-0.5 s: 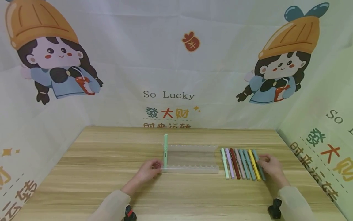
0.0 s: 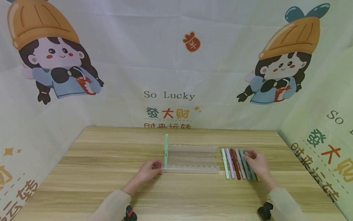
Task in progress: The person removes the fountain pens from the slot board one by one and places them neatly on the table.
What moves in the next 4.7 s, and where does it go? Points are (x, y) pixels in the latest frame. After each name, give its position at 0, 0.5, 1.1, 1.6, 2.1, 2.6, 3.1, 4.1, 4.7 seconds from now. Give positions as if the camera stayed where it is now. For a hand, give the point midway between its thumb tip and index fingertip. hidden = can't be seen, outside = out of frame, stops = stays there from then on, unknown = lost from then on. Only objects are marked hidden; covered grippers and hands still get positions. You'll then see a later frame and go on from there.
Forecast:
right hand: (235, 150) (220, 150) (206, 151) (191, 149) (178, 148) (171, 146) (166, 146) (164, 145) (168, 141)

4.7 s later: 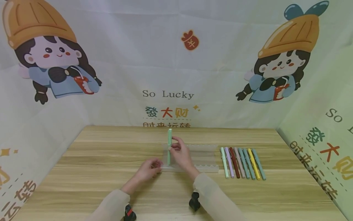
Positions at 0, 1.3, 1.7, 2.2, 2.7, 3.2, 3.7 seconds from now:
mint green fountain pen: (169, 147) (192, 146) (201, 147) (217, 148) (233, 153) (249, 157) (261, 160)
right hand: (167, 140) (188, 140) (196, 140) (210, 140) (226, 145) (239, 148) (250, 151)

